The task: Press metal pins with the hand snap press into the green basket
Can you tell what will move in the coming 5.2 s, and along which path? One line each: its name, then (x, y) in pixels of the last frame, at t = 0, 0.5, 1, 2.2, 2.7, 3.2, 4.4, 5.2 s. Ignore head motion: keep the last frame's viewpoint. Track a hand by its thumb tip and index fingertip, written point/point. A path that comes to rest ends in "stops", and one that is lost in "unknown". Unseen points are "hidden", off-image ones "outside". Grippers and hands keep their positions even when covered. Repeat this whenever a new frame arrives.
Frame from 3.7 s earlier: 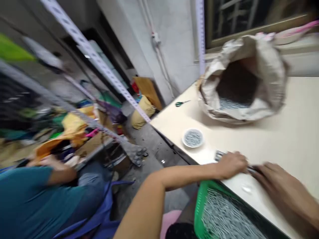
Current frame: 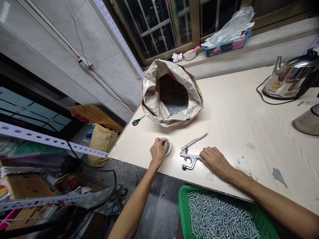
silver hand snap press: (191, 155) (191, 155) (191, 155) (190, 154) (190, 155) (191, 157) (200, 157) (195, 156)
left hand: (165, 143)/(167, 142) (169, 142)/(170, 140) (171, 140)/(171, 139) (185, 161)/(185, 163) (186, 163)/(184, 165) (186, 165)/(185, 168) (202, 160)/(204, 147) (194, 154)/(192, 144)
right hand: (201, 156)/(202, 158) (201, 156)/(202, 159) (200, 156)/(201, 158) (202, 156)/(202, 159) (202, 155)/(202, 159) (201, 166)/(198, 146) (206, 162)/(203, 149) (205, 161)/(201, 150)

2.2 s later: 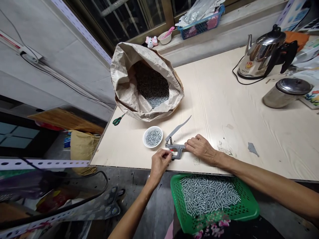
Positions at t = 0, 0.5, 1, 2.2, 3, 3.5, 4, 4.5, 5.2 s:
silver hand snap press: (176, 146) (176, 147) (178, 148) (187, 147) (181, 147) (177, 148) stops
left hand: (172, 153)/(173, 155) (173, 154)/(171, 158) (174, 156)/(173, 160) (188, 149)/(189, 136) (180, 145)/(177, 136) (174, 153)/(171, 157) (178, 168)/(178, 168) (146, 139)/(148, 140) (174, 154)/(173, 156)
right hand: (187, 145)/(188, 148) (188, 144)/(188, 148) (188, 154)/(183, 136) (192, 150)/(188, 138) (191, 149)/(186, 139) (187, 146)/(187, 148) stops

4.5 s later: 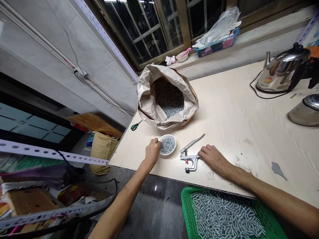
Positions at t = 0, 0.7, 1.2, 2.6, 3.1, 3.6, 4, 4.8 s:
silver hand snap press: (191, 157) (191, 156) (191, 158) (195, 163) (197, 163) (198, 163) (199, 164) (209, 159)
small metal pin: hidden (186, 164) (188, 167) (192, 173) (193, 174) (194, 174) (193, 174) hidden
left hand: (160, 146)/(162, 147) (187, 164)/(186, 166) (191, 167)/(187, 171) (196, 174)/(189, 176) (196, 174)/(191, 177) (198, 175)/(192, 177) (197, 175)/(192, 179) (209, 161)/(208, 160)
right hand: (201, 156)/(200, 157) (202, 156)/(202, 158) (202, 156)/(203, 159) (198, 146)/(198, 146) (201, 150)/(198, 144) (213, 170)/(199, 147) (212, 169)/(202, 152) (213, 160)/(216, 163)

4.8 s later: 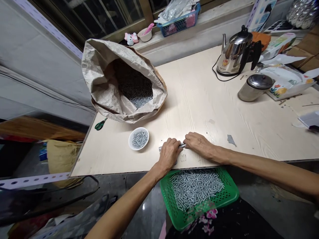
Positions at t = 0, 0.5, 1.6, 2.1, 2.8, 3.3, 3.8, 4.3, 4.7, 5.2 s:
silver hand snap press: (180, 145) (167, 152) (170, 140) (168, 142) (168, 145) (167, 144) (167, 144) (170, 145) (168, 146) (170, 147)
small metal pin: hidden hidden hidden hidden hidden hidden (161, 145) (161, 152) (165, 152) (166, 155)
left hand: (181, 148)/(180, 146) (192, 166)/(190, 152) (165, 159)/(165, 160) (137, 146)/(139, 144) (139, 141)/(140, 141) (138, 141)/(139, 141) (160, 145)/(160, 144) (162, 151)/(162, 152) (165, 152)/(165, 153) (168, 154)/(165, 160)
right hand: (184, 145)/(187, 147) (183, 133)/(182, 135) (182, 141)/(182, 142) (180, 142)/(180, 143) (179, 144)/(179, 145) (180, 144)/(179, 145) (166, 147)/(164, 147) (178, 146)/(177, 143) (180, 145)/(182, 148) (180, 144)/(182, 147)

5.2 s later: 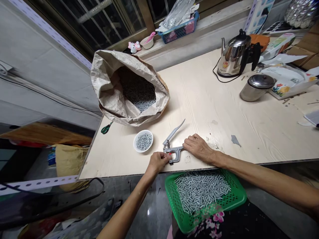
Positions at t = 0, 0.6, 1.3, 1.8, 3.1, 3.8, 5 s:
silver hand snap press: (173, 149) (175, 151) (181, 150) (178, 147) (173, 147) stops
left hand: (172, 156)/(170, 162) (175, 159)/(170, 164) (184, 151)/(183, 138) (182, 146)/(180, 138) (141, 141)/(139, 145) (156, 159)/(159, 160) (169, 153)/(169, 155)
right hand: (184, 145)/(186, 148) (186, 154)/(177, 133) (187, 153)/(182, 142) (184, 145)/(180, 140) (183, 143)/(183, 145) stops

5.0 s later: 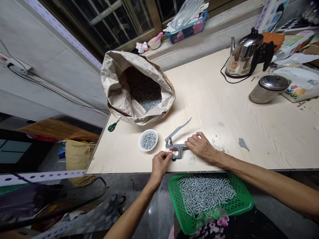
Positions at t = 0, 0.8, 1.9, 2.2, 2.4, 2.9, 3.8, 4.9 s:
silver hand snap press: (176, 146) (177, 151) (182, 148) (183, 148) (184, 146) (176, 151) (175, 151) (173, 154)
small metal pin: (172, 154) (175, 161) hidden hidden hidden hidden hidden hidden
left hand: (173, 153)/(173, 155) (178, 160)/(170, 165) (185, 155)/(181, 146) (186, 150)/(184, 141) (186, 149)/(185, 148) (165, 153)/(165, 156) (168, 160)/(165, 167) (158, 146)/(161, 142)
right hand: (188, 143)/(188, 146) (187, 147)/(188, 148) (191, 151)/(186, 139) (191, 149)/(188, 142) (188, 146)/(190, 146) (187, 153)/(184, 147) (183, 151)/(185, 153) (181, 146)/(181, 146)

